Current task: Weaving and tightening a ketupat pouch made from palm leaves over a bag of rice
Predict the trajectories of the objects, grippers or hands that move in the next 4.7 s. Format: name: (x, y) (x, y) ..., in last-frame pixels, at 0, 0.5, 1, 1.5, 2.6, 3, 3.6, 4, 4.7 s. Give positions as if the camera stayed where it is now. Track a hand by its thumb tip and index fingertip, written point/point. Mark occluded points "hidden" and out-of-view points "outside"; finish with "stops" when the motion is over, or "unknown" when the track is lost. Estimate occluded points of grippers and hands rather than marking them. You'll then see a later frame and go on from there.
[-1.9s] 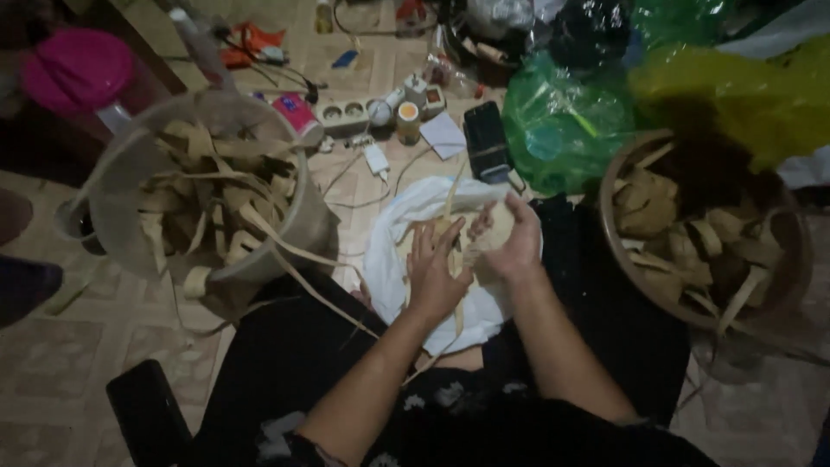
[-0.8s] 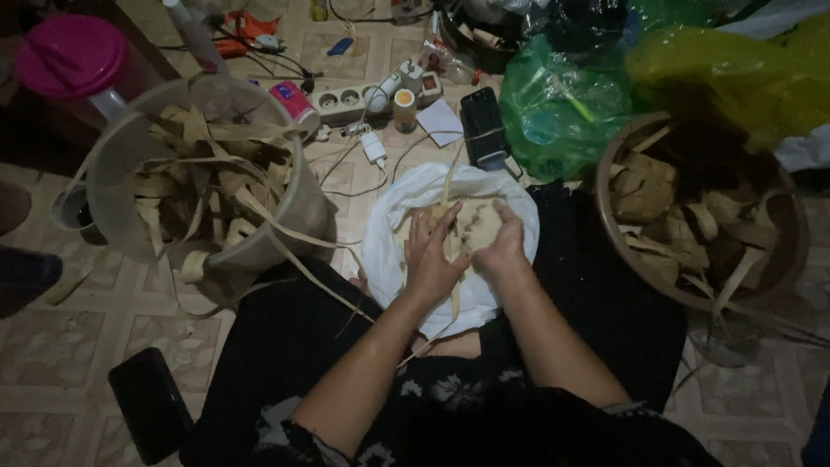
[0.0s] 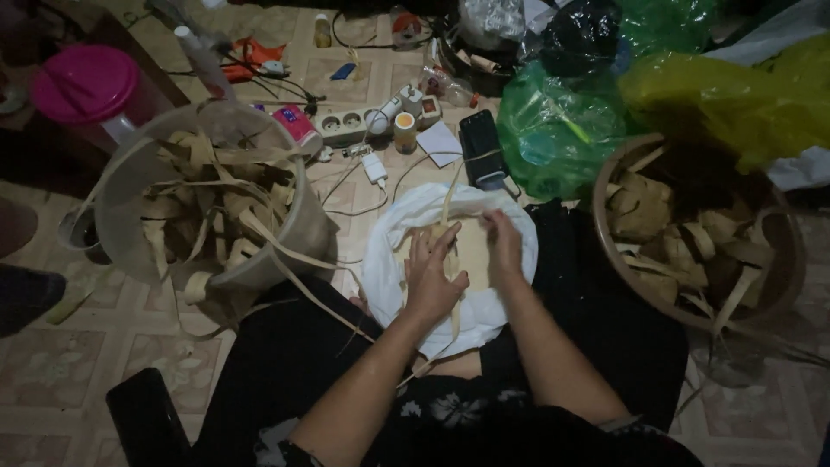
right hand: (486, 206)/(480, 214) (491, 213)/(471, 214) (506, 180)/(482, 199) (458, 215)/(440, 220) (454, 239)/(454, 237) (489, 221)/(473, 221) (470, 212)/(462, 209) (435, 220)/(425, 224) (452, 243)/(460, 252)

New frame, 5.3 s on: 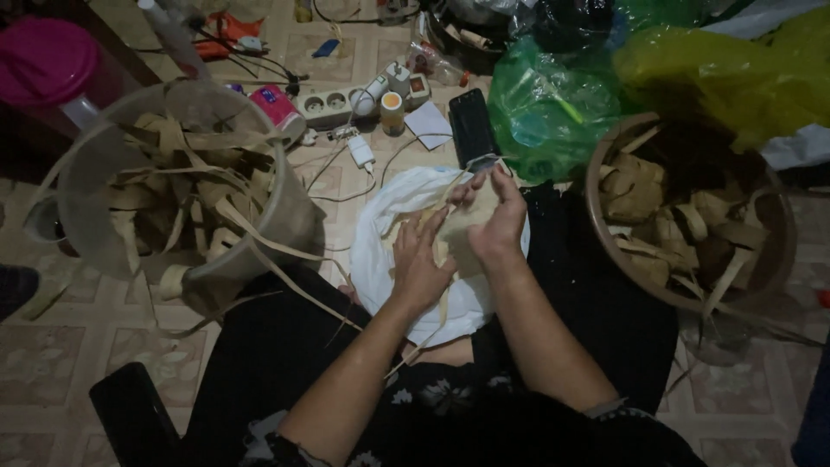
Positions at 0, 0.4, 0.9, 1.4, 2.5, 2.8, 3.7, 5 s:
left hand: (451, 256)/(444, 207) (453, 257)/(447, 208) (449, 257)/(443, 209) (449, 259)/(443, 214) (450, 257)/(432, 205) (449, 251)/(433, 205) (449, 256)/(442, 208) (464, 238)/(452, 216)
right hand: (496, 166)/(475, 187) (466, 209)/(477, 212) (494, 189)/(476, 198) (466, 201)/(448, 201) (490, 194)/(470, 198) (494, 174)/(473, 192) (466, 206)/(464, 198) (460, 210)/(457, 202)

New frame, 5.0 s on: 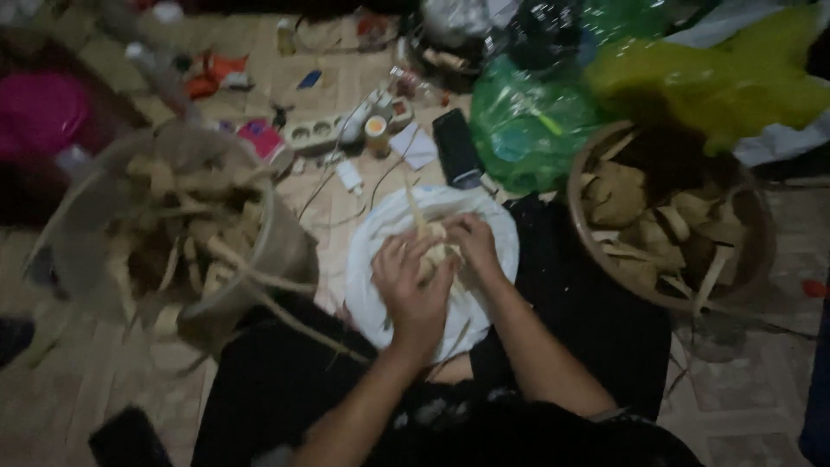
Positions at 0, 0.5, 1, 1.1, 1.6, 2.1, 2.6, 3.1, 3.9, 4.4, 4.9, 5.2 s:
woven palm-leaf ketupat pouch: (425, 257) (414, 279) (409, 278) (411, 271) (406, 259) (425, 265) (435, 252) (431, 263) (437, 251) (436, 255) (434, 262) (438, 255)
right hand: (447, 231)/(444, 223) (443, 226)/(439, 220) (401, 262)/(401, 225) (406, 259)/(416, 223) (393, 266)/(408, 237) (422, 262)/(442, 221) (449, 243)/(429, 242) (448, 236)/(442, 236) (442, 292)/(431, 231) (435, 292)/(422, 238) (425, 291)/(416, 220) (419, 272)/(428, 219)

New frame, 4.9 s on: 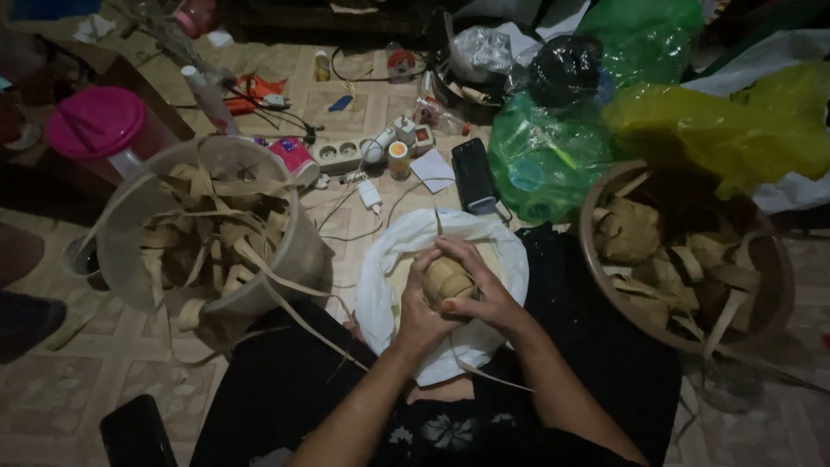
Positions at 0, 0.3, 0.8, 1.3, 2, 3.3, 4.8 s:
left hand: (479, 310)/(439, 249) (476, 308)/(433, 237) (460, 299)/(441, 257) (473, 312)/(476, 287) (487, 317)/(439, 249) (468, 320)/(464, 263) (456, 326)/(455, 260)
right hand: (437, 310)/(433, 241) (432, 292)/(444, 241) (425, 303)/(428, 247) (454, 262)/(446, 235) (469, 258)/(462, 251) (454, 290)/(451, 244) (467, 283)/(437, 252)

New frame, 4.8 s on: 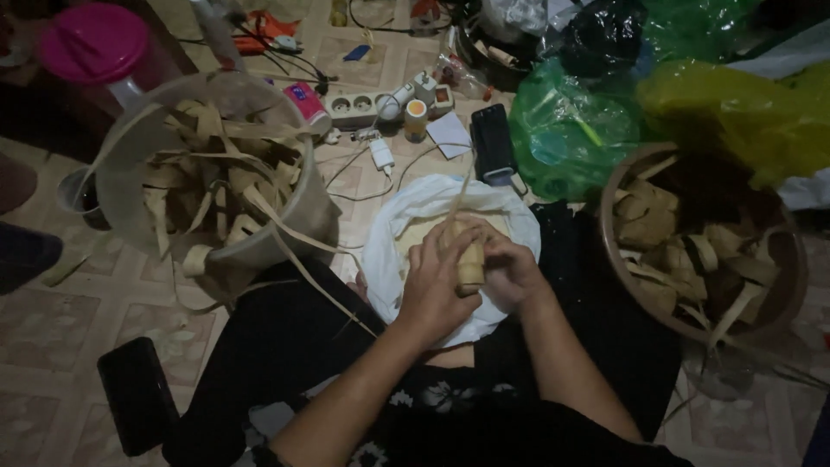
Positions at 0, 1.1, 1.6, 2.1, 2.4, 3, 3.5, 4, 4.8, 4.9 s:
woven palm-leaf ketupat pouch: (466, 254) (466, 261) (474, 264) (471, 262) (471, 263) (472, 272) (471, 271) (467, 266) (473, 274) (472, 276)
left hand: (472, 297)/(477, 229) (469, 238)/(460, 228) (483, 252)/(465, 234) (475, 251)/(463, 228) (481, 256)/(470, 231) (485, 273)/(474, 222) (488, 282)/(454, 218) (477, 316)/(452, 215) (484, 309)/(454, 214) (491, 312)/(439, 214)
right hand: (486, 254)/(457, 220) (485, 219)/(469, 215) (492, 233)/(468, 215) (462, 258)/(465, 234) (465, 241)/(467, 219) (472, 256)/(461, 220) (477, 237)/(463, 216) (473, 240)/(482, 209) (462, 250)/(457, 215) (461, 242)/(462, 227)

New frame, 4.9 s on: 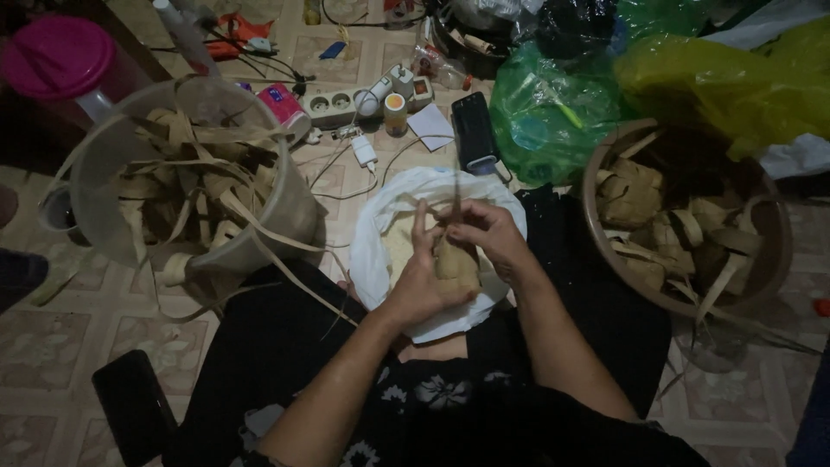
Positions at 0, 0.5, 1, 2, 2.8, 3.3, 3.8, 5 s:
woven palm-leaf ketupat pouch: (455, 265) (462, 269) (458, 262) (217, 122) hidden hidden (247, 170) (247, 170)
woven palm-leaf ketupat pouch: (630, 195) (630, 195) (630, 195) (630, 195) (593, 159) (628, 184) (667, 178) (424, 239)
left hand: (475, 299)/(418, 205) (473, 272)/(454, 230) (462, 237)/(462, 232) (142, 91)/(167, 116) (163, 202)/(141, 164) (460, 275)/(470, 251) (457, 267)/(470, 256) (441, 235)/(408, 199)
right hand: (441, 232)/(442, 217) (452, 222)/(459, 218) (461, 222)/(463, 216) (475, 220)/(466, 213) (568, 157)/(564, 147) (604, 181)/(645, 167) (640, 189)/(663, 168) (429, 235)/(439, 185)

